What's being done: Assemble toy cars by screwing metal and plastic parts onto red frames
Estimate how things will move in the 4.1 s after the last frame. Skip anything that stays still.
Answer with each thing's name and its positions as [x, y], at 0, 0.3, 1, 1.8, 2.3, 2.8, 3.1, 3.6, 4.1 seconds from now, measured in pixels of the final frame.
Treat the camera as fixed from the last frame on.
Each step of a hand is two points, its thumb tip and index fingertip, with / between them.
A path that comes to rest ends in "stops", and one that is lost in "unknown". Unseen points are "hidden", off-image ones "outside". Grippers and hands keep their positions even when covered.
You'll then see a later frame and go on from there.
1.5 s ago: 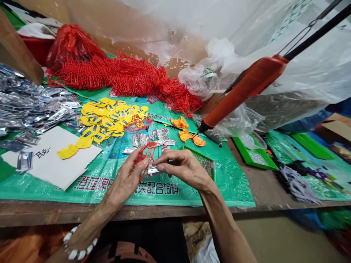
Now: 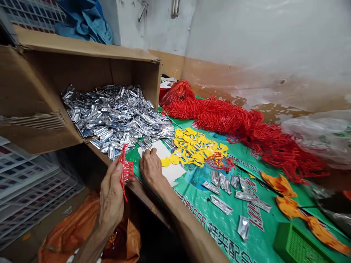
red plastic toy car frame: [126, 172] [128, 171] [199, 195] [213, 202] [220, 206] [233, 213] [255, 218] [259, 234] [256, 239]
shiny silver car part: hidden hidden [206, 192] [220, 205] [226, 211] [229, 220] [239, 226] [243, 230] [250, 228]
left hand: [120, 166]/[125, 157] [122, 164]/[128, 157] [202, 184]/[198, 169] [227, 202]/[213, 181] [237, 215]/[215, 188] [245, 229]/[225, 194] [257, 245]/[236, 200] [256, 240]/[256, 240] [252, 236]/[244, 236]
right hand: [143, 160]/[143, 154] [140, 159]/[143, 159] [218, 185]/[220, 183] [242, 214]/[233, 202] [246, 234]/[248, 217] [245, 245]/[243, 223] [268, 259]/[271, 245] outside/[260, 248] outside/[279, 246]

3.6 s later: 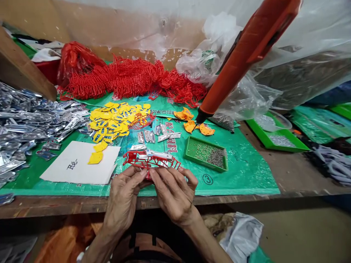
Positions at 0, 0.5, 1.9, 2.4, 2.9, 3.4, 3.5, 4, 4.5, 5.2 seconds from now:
red plastic toy car frame: [151, 163] [155, 166] hidden hidden [182, 168] [178, 176] [177, 175] [184, 173] [190, 170] [191, 171]
shiny silver car part: [148, 167] [157, 160] hidden hidden hidden [178, 166] [176, 167] [181, 165] [184, 164] [185, 164]
orange electric screwdriver: [246, 56] [246, 56] [246, 56] [246, 56] [246, 56] [246, 56] [246, 56] [246, 56] [246, 56] [273, 57]
right hand: [159, 181]/[152, 172] [168, 172]/[170, 159] unknown

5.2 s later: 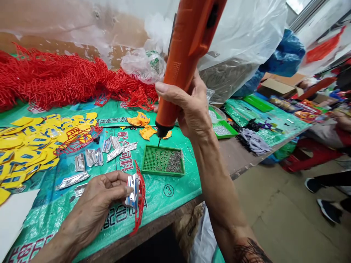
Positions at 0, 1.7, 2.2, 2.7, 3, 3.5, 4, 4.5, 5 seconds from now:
red plastic toy car frame: [140, 197] [141, 198] [142, 197] [140, 198] [141, 199] [138, 204] [140, 195] stops
orange electric screwdriver: [184, 58] [187, 96] [204, 80] [171, 81] [171, 82] hidden [202, 93] [198, 96] [195, 94]
left hand: [134, 187]/[132, 183] [138, 187]/[135, 182] [138, 188]/[138, 179] [137, 188]/[137, 177] [138, 187]/[137, 177] [135, 187]/[135, 171] [136, 182]/[135, 168] [138, 178]/[135, 170] [138, 181]/[134, 173]
right hand: [156, 88]/[167, 66] [149, 123]/[162, 119] [151, 95]/[161, 74] [108, 112]/[128, 66] [115, 119]/[131, 101] [90, 134]/[116, 104] [157, 124]/[167, 130] [156, 127]/[169, 133] [156, 124]/[169, 126]

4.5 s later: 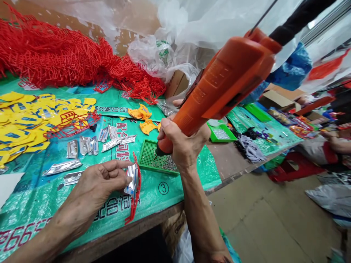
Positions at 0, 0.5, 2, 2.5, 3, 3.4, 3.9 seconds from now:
red plastic toy car frame: [135, 190] [135, 190] [129, 203] [132, 201] [131, 199] [129, 200] [128, 201]
left hand: [135, 172]/[132, 163] [134, 175]/[130, 166] [129, 181]/[132, 170] [131, 178]/[133, 170] [131, 178]/[132, 169] [128, 178]/[130, 170] [127, 179]/[130, 172]
right hand: [162, 119]/[175, 128] [163, 116]/[176, 121] unknown

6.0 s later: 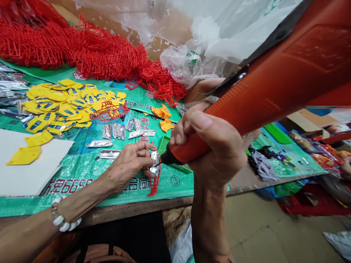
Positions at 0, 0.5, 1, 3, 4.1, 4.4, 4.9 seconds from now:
red plastic toy car frame: [155, 179] [160, 175] [159, 174] [155, 174] [152, 168] [141, 152] [119, 151]
shiny silver car part: [155, 161] [157, 159] [156, 160] [153, 161] [146, 154] [132, 147] [113, 135]
orange electric screwdriver: [263, 88] hidden [279, 90] hidden hidden [275, 54] outside
left hand: [159, 161]/[158, 151] [161, 162]/[158, 149] [161, 161]/[159, 149] [155, 162]/[156, 151] [150, 150]/[150, 145] [133, 138]/[135, 135] [118, 134]/[120, 132]
right hand: [193, 113]/[212, 83] [204, 112]/[216, 99] [212, 102]/[228, 66] [185, 116]/[200, 91] [204, 100]/[216, 85] [193, 103]/[206, 90] [124, 163]/[122, 137]

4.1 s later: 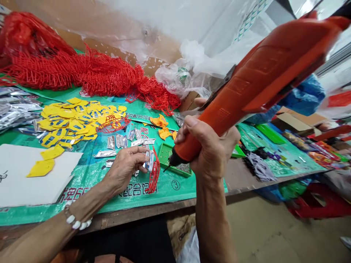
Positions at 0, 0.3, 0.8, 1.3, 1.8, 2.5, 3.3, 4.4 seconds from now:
red plastic toy car frame: [154, 172] [143, 159] [126, 159] [129, 149] [131, 152] [105, 175] [98, 180] [91, 182]
shiny silver car part: hidden hidden hidden hidden hidden [132, 166] [133, 157] hidden
shiny silver car part: [148, 161] [135, 155] [120, 145] [123, 142] [126, 140] [96, 165] [84, 174] [77, 177]
orange electric screwdriver: [252, 86] [222, 92] [197, 59] stops
left hand: [151, 157]/[151, 152] [136, 147]/[137, 144] [123, 144]/[125, 142] [121, 152]/[126, 153] [123, 161]/[122, 169] [104, 166]/[103, 152] [91, 183]/[91, 161] [87, 182]/[83, 164]
right hand: [187, 117]/[196, 105] [181, 118]/[191, 108] [131, 168]/[129, 146] [126, 138]/[127, 147] [128, 132]/[141, 150] [139, 170]/[139, 166] [132, 155]/[133, 154] [92, 131]/[98, 126]

